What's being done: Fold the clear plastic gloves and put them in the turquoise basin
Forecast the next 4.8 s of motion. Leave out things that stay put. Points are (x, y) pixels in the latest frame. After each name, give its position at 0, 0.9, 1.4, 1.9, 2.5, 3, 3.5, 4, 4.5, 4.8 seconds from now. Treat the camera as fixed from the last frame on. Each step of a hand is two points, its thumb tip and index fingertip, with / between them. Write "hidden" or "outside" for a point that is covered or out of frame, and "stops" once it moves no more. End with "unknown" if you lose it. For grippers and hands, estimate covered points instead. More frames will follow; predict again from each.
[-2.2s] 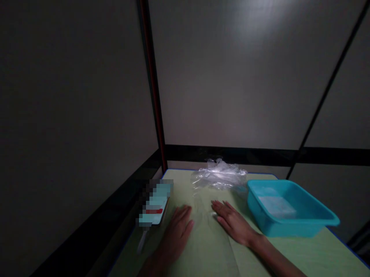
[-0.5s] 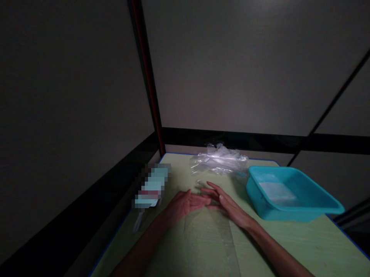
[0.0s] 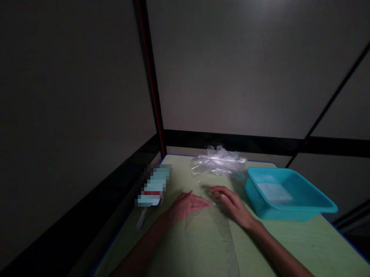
clear plastic glove: (209, 232) (212, 240) (210, 239) (208, 238) (209, 229) (209, 213) (210, 201) stops
left hand: (193, 190)/(207, 203) (206, 194)/(219, 208) (205, 194)/(221, 207) (208, 200)/(222, 210) (217, 220)/(229, 218) (212, 200)/(228, 222) (206, 184)/(221, 206) (204, 182)/(219, 196) (202, 181)/(218, 193) (202, 182)/(218, 193)
right hand: (222, 197)/(212, 192) outside outside outside (243, 252)/(230, 247) (229, 204)/(227, 208) (226, 186)/(224, 186) (221, 202)/(223, 193) stops

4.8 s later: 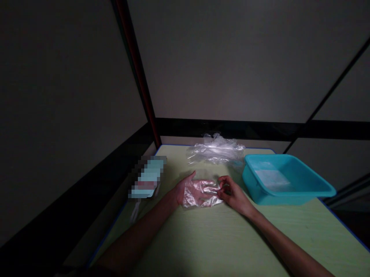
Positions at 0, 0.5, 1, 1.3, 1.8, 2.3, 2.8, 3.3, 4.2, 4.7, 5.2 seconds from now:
left hand: (198, 171)/(214, 181) (195, 169)/(212, 178) (184, 162)/(195, 164) (194, 175)/(195, 164) (194, 180)/(195, 163) (194, 178)/(194, 161) (181, 205)/(180, 191) (186, 202)/(182, 191) (189, 201)/(180, 191) (189, 204)/(181, 190) (187, 207)/(179, 191)
right hand: (218, 192)/(218, 183) (219, 194)/(219, 183) (220, 194)/(219, 181) (219, 187)/(218, 175) (216, 185)/(214, 172) (220, 186)/(217, 174) (219, 208)/(214, 200) (217, 211)/(211, 202) (217, 211)/(211, 203) (216, 212)/(210, 200) (212, 223)/(207, 196)

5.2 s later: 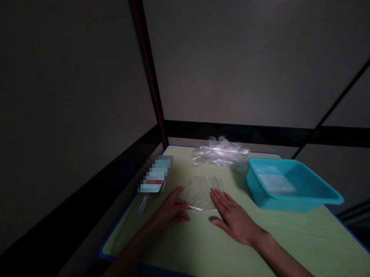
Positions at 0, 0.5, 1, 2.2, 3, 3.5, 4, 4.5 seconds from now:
left hand: (190, 205)/(184, 190) (186, 206)/(180, 192) (189, 201)/(181, 184) (207, 212)/(206, 191) (200, 216)/(198, 193) (205, 198)/(204, 182) (205, 199)/(200, 179) (191, 224)/(195, 196)
right hand: (213, 222)/(210, 195) (213, 222)/(210, 196) (214, 226)/(210, 196) (211, 226)/(210, 194) (215, 227)/(214, 196) (213, 205)/(214, 183) (215, 204)/(214, 182) (228, 216)/(229, 216)

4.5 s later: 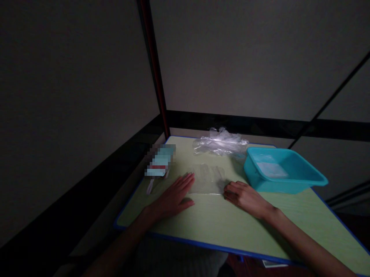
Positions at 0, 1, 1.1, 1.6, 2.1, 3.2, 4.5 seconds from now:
clear plastic glove: (208, 179) (206, 177) (207, 177) (212, 173) (216, 187) (210, 195) (204, 181)
left hand: (193, 204)/(197, 180) (196, 201)/(202, 183) (195, 197)/(202, 184) (196, 172)/(195, 175) (196, 175)/(191, 179) (191, 181)/(193, 168) (197, 181)/(198, 166)
right hand: (226, 197)/(226, 198) (225, 188)/(223, 190) (226, 186)/(224, 188) (230, 167)/(230, 170) (234, 172)/(235, 174) (227, 181)/(220, 178) (209, 179)/(209, 166)

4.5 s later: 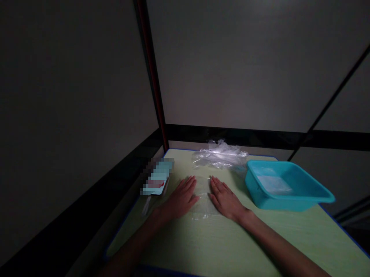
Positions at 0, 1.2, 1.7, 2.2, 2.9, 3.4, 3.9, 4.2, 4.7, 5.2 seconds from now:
clear plastic glove: (205, 198) (205, 196) (205, 198) (205, 197) (204, 197) (203, 197) (202, 187) (201, 184) stops
left hand: (197, 198)/(198, 182) (187, 185)/(189, 176) (180, 178)/(192, 189) (183, 179)/(192, 191) (183, 180)/(193, 194) (182, 180)/(190, 192) (184, 180)/(189, 184) (183, 181)/(185, 178) (186, 183)/(184, 177) (186, 182)/(184, 176)
right hand: (210, 196)/(210, 181) (219, 195)/(214, 181) (228, 217)/(225, 219) (229, 214)/(227, 219) (229, 217)/(219, 210) (222, 201)/(213, 199) (214, 183)/(218, 190) (215, 181)/(215, 179) (219, 183)/(217, 177) (220, 184)/(217, 176)

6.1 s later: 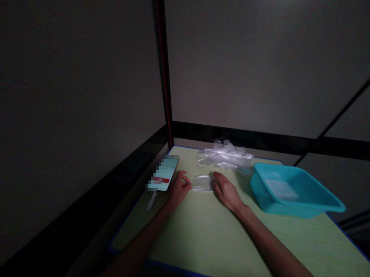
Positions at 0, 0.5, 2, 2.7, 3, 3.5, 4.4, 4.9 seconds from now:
left hand: (190, 184)/(187, 175) (187, 184)/(186, 177) (186, 188)/(189, 184) (190, 195)/(190, 195) (186, 193)/(189, 194) (226, 193)/(219, 179) (208, 191)/(200, 177) (205, 195)/(199, 176)
right hand: (216, 184)/(212, 175) (211, 191)/(211, 177) (217, 185)/(212, 179) (216, 186)/(211, 181) (212, 190)/(208, 179) (212, 195)/(209, 179) (211, 192)/(210, 179) (219, 185)/(214, 176)

